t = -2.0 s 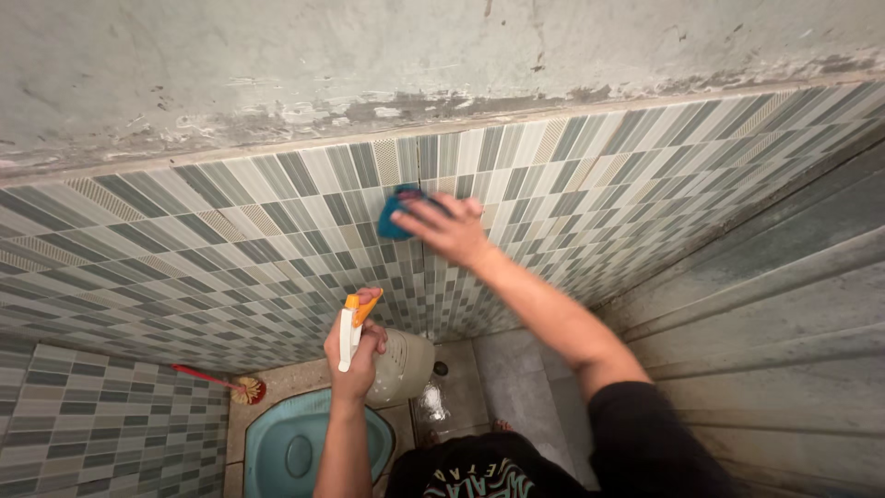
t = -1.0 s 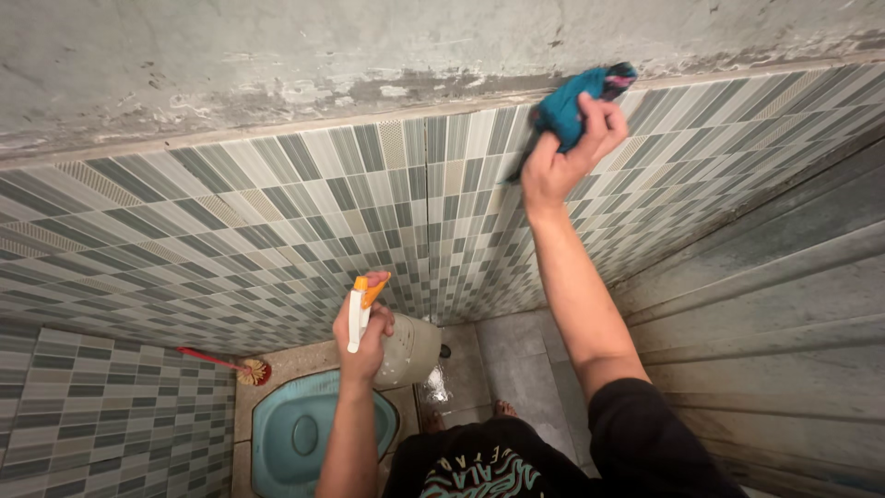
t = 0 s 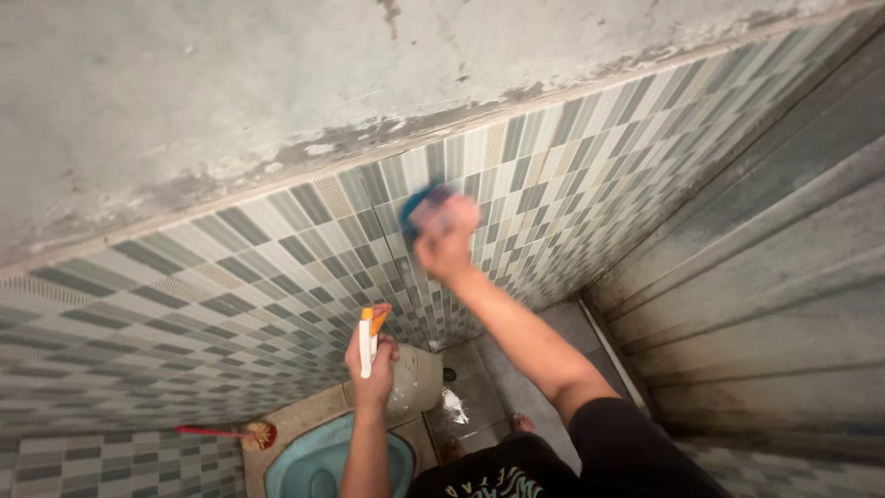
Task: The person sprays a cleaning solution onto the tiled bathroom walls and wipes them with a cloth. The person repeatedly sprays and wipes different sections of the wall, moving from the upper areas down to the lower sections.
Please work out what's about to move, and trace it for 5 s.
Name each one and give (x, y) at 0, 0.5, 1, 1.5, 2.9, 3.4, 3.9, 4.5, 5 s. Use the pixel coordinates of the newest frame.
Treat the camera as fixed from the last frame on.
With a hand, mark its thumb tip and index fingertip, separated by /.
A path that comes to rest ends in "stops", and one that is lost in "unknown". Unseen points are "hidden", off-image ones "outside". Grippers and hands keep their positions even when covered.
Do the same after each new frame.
spray bottle with white and orange trigger: (405, 373) (397, 376) (402, 381) (389, 387) (407, 381) (437, 387) (433, 403) (440, 411) (436, 411)
blue cleaning cloth: (427, 212) (495, 233) (463, 236) (492, 211) (500, 254) (417, 289) (449, 281) (441, 298) (451, 290)
left hand: (385, 346)/(381, 309) (376, 350)/(371, 311) (378, 354)/(371, 316) (369, 363)/(360, 327) (387, 357)/(374, 324) (413, 369)/(398, 341) (411, 393)/(391, 368) (421, 400)/(404, 373) (418, 404)/(401, 384)
right hand: (427, 235)/(420, 211) (498, 244)/(493, 236) (461, 246)/(457, 233) (491, 224)/(493, 212) (509, 239)/(495, 242) (425, 283)/(414, 286) (452, 273)/(449, 269) (449, 286)/(443, 288) (451, 285)/(468, 275)

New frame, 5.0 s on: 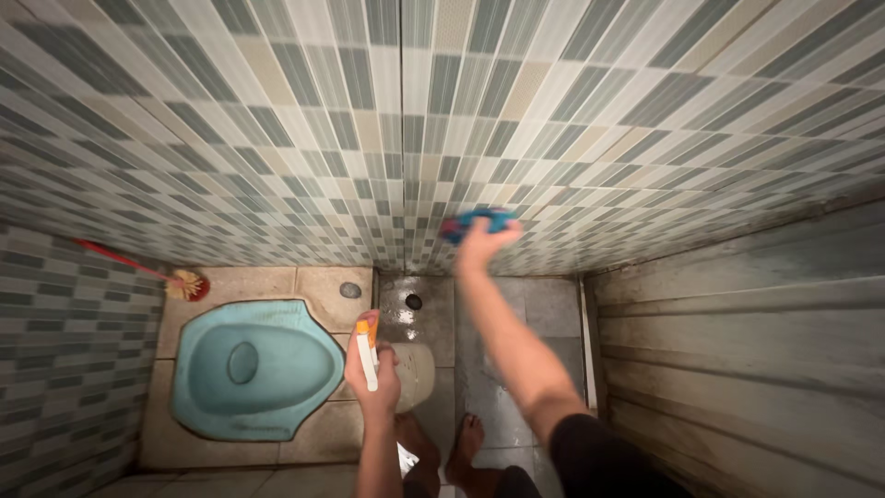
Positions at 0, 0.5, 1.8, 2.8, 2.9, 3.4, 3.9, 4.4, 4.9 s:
spray bottle with white and orange trigger: (405, 371) (407, 359) (405, 337) (393, 342) (393, 340) (395, 338) stops
blue cleaning cloth: (478, 224) (469, 233) (506, 203) hidden hidden (419, 274) (416, 224) (422, 278) (475, 233)
left hand: (384, 351)/(372, 317) (392, 344)/(384, 316) (400, 318)/(401, 299) (385, 322)/(385, 305) (386, 320)/(386, 301) (386, 320)/(384, 303) (389, 315)/(386, 297) (388, 319)/(387, 302) (394, 317)/(393, 300)
right hand: (482, 219)/(507, 216) (464, 245)/(468, 230) (497, 200)/(506, 187) unknown

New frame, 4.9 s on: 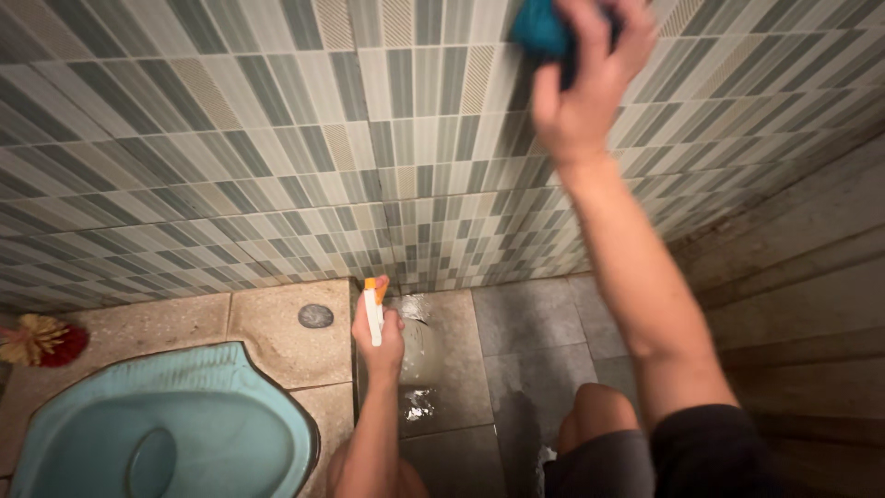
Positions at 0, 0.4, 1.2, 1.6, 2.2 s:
blue cleaning cloth: (550, 28) (464, 252) (492, 253) (509, 202) (410, 267)
left hand: (391, 312)/(383, 279) (394, 317)/(388, 282) (391, 324)/(385, 291) (387, 326)/(377, 294) (376, 327)/(364, 296)
right hand: (552, 82)/(562, 32) (467, 265)/(449, 251) (484, 261)/(495, 245) (481, 221)/(504, 205) (413, 277)/(393, 266)

